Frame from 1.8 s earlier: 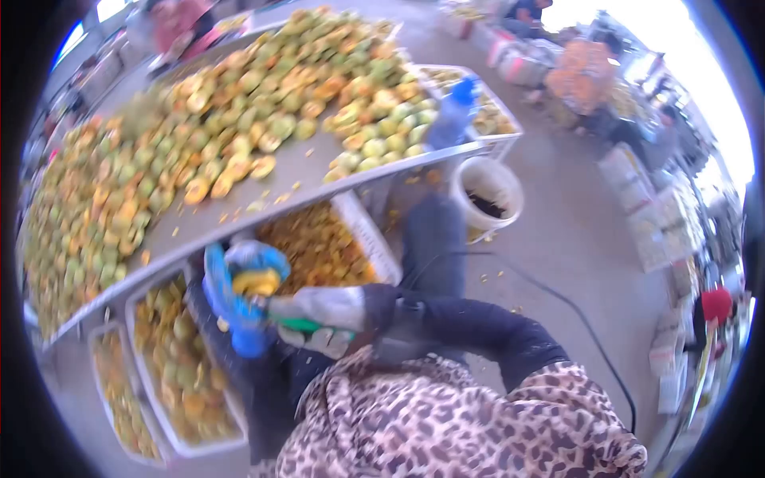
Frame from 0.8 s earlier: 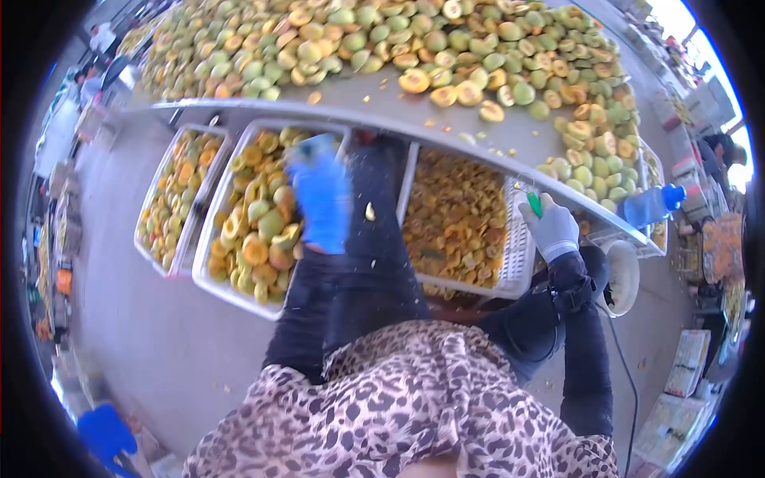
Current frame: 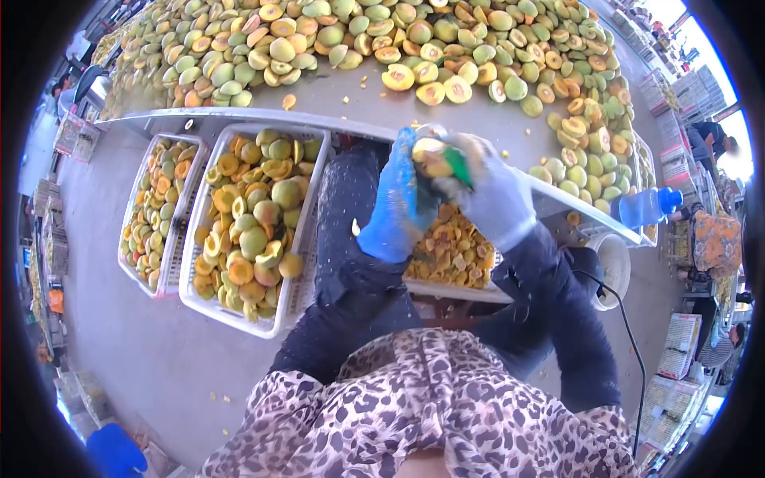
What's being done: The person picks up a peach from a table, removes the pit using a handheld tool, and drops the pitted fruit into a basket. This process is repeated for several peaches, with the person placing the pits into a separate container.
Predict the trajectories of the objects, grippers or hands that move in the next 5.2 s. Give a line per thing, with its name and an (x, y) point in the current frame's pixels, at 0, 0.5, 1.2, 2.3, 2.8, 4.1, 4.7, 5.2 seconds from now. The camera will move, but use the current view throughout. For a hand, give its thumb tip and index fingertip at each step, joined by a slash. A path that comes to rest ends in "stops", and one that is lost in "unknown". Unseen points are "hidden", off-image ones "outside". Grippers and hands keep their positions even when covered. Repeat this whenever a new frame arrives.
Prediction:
green-handled pitting tool: (454, 161) (468, 244) (473, 295) (520, 206) (428, 85) (456, 247) (469, 299) (481, 294)
yellow-orange peach half: (432, 157) (443, 190) (464, 207) hidden hidden hidden hidden hidden
yellow-orange peach half: (430, 93) (430, 93) (430, 93) (430, 93) (422, 91) (438, 232) (463, 251) (477, 248)
left hand: (407, 136)/(432, 136) (428, 187)/(454, 174) (463, 202)/(492, 235) (253, 224)/(243, 221) (263, 198)/(259, 182) (410, 190)/(445, 187) (468, 201)/(486, 236) (475, 208)/(500, 232)
right hand: (443, 173)/(457, 149) (461, 255)/(471, 260) (476, 267)/(469, 309) (505, 209)/(519, 203) (422, 98)/(438, 85) (450, 262)/(451, 256) (475, 276)/(463, 316) (487, 266)/(476, 319)

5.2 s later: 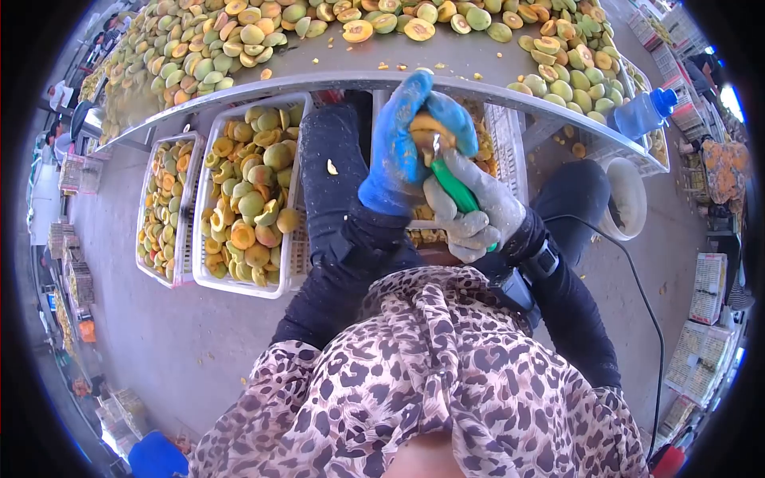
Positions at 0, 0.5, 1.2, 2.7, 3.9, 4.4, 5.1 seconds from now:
green-handled pitting tool: (449, 182) (482, 121) (499, 124) (420, 141) (464, 171) (469, 127) (451, 17)
yellow-orange peach half: (432, 133) (407, 114) (306, 140) hidden hidden hidden hidden
pale yellow peach half: (418, 30) (418, 30) (418, 30) (404, 124) (446, 121) (439, 131) hidden
left hand: (412, 89)/(451, 111) (377, 98)/(408, 94) (291, 138)/(291, 133) (357, 89)/(412, 79) (423, 74)/(465, 92) (439, 112)/(442, 101) (244, 197)/(224, 198)
right hand: (450, 153)/(449, 211) (476, 128)/(482, 137) (488, 126)/(505, 125) (413, 147)/(423, 154) (458, 142)/(462, 192) (463, 133)/(483, 137) (443, 25)/(457, 16)

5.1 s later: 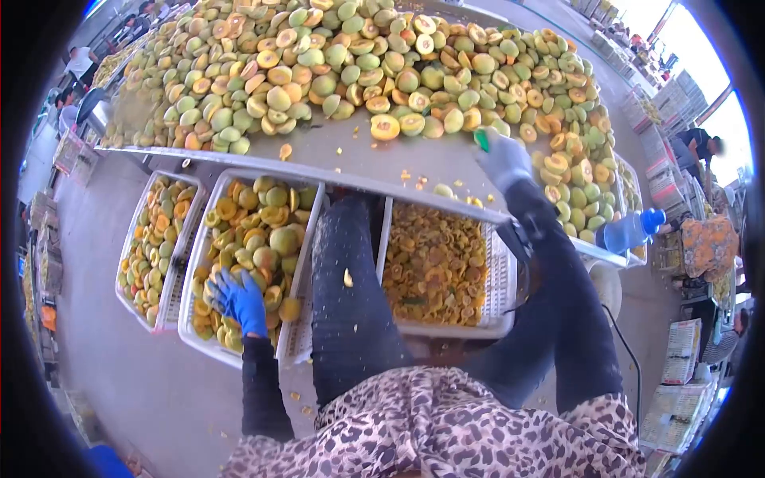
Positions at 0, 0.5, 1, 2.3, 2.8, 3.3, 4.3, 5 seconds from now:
green-handled pitting tool: (482, 140) (453, 130) (475, 271) (480, 335) (492, 266) (495, 269) (433, 211) (460, 281)
yellow-green peach half: (453, 121) (447, 134) (458, 261) (467, 289) (443, 260) hidden hidden hidden
green peach half: (412, 124) (412, 124) (412, 124) (412, 124) (412, 124) (412, 124) (401, 200) (429, 229)
left hand: (246, 274)/(224, 268) (283, 223)/(283, 203) (467, 269)/(454, 217) (467, 252)/(480, 261) (421, 227)/(440, 232) (314, 251)/(311, 247) (370, 195)/(396, 184) (435, 251)/(457, 230)
right hand: (473, 148)/(487, 139) (442, 148)/(454, 129) (471, 280)/(478, 276) (474, 310)/(474, 345) (486, 273)/(498, 280) (488, 270)/(501, 268) (414, 233)/(421, 204) (450, 299)/(462, 287)

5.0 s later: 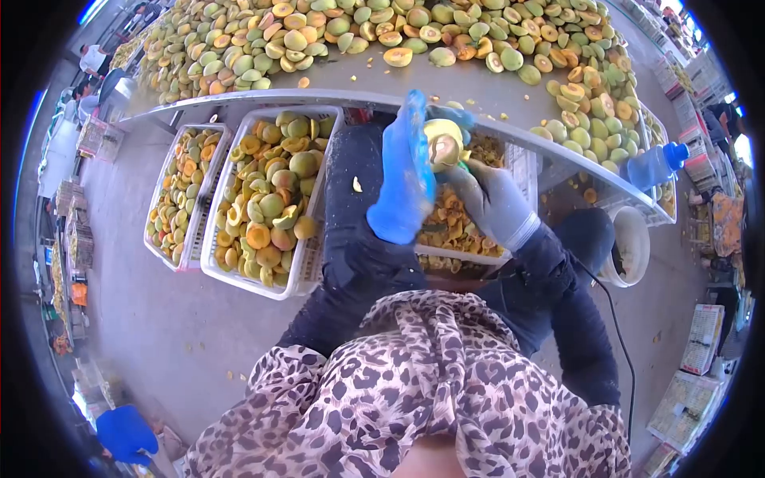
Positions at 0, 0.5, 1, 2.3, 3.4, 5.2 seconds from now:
green-handled pitting tool: (461, 166) (470, 210) (456, 233) (521, 148) (437, 125) (524, 146)
green peach half: (442, 143) (469, 148) (443, 142) (303, 149) hidden hidden
large yellow-orange peach half: (398, 56) (398, 56) (398, 56) (398, 56) (411, 122) hidden
left hand: (419, 112)/(448, 104) (450, 135)/(452, 104) (426, 110)/(456, 109) (291, 138)/(295, 135) (373, 91)/(402, 81) (294, 132)/(285, 130)
right hand: (450, 181)/(466, 176) (459, 179)/(467, 221) (454, 208)/(460, 256) (510, 146)/(525, 143) (425, 132)/(439, 129) (509, 143)/(526, 141)

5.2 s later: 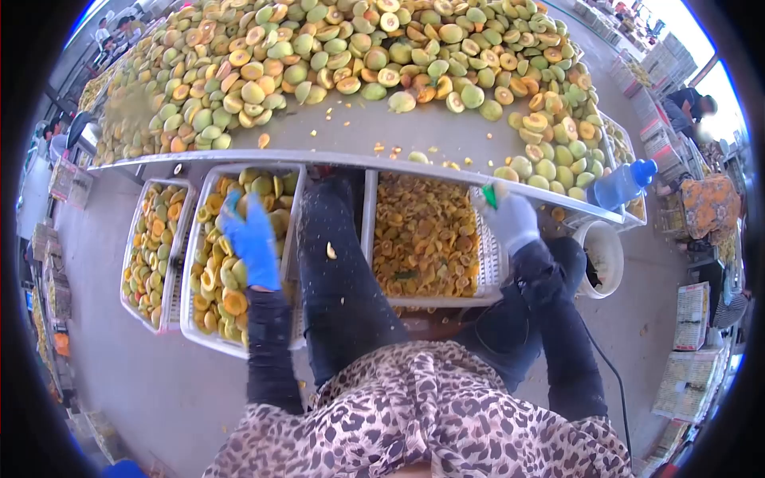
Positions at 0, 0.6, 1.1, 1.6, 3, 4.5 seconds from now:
green-handled pitting tool: (490, 195) (455, 94) (442, 189) (428, 241) (445, 227) (441, 176)
yellow-green peach half: (472, 96) (445, 101) (396, 186) (406, 226) (415, 228) hidden
small yellow-green peach half: (455, 102) (455, 102) (455, 102) (455, 102) (455, 102) (386, 187)
left hand: (258, 203)/(249, 198) (262, 179)/(269, 169) (363, 182)/(386, 170) (365, 190)/(412, 181) (406, 203)/(411, 198) (366, 175)/(394, 171)
right hand: (475, 194)/(492, 188) (450, 111)/(461, 95) (433, 201)/(444, 188) (421, 252)/(418, 254) (440, 232)/(461, 235) (422, 194)/(432, 184)

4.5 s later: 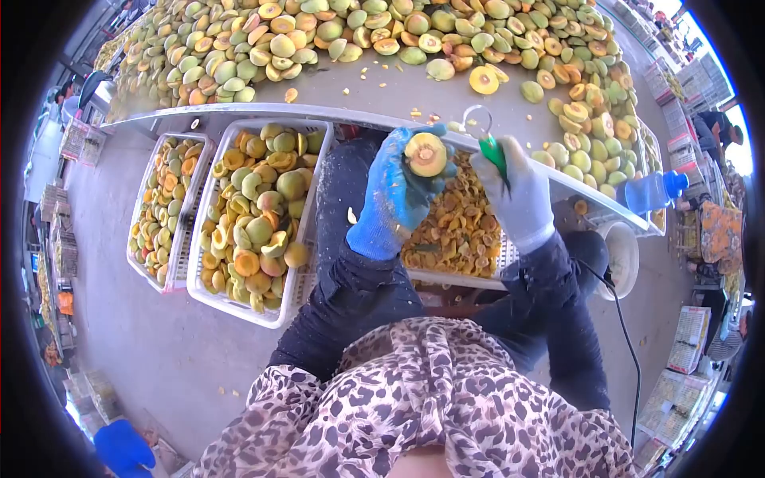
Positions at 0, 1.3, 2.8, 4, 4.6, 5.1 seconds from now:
green-handled pitting tool: (491, 151) (478, 276) (537, 169) (470, 212) (464, 213) (475, 263)
small yellow-green peach half: (426, 154) (451, 207) hidden hidden hidden hidden
large yellow peach half: (484, 80) (484, 80) (484, 80) (431, 172) (434, 169) (448, 182)
left hand: (410, 138)/(439, 138) (438, 165)/(473, 212) (284, 166)/(270, 160) (405, 149)/(448, 145) (413, 156)/(461, 148) (440, 160)/(475, 174)
right hand: (469, 167)/(480, 157) (472, 247)/(468, 287) (525, 170)/(539, 168) (461, 222)/(479, 222) (466, 222)/(460, 219) (478, 241)/(454, 272)

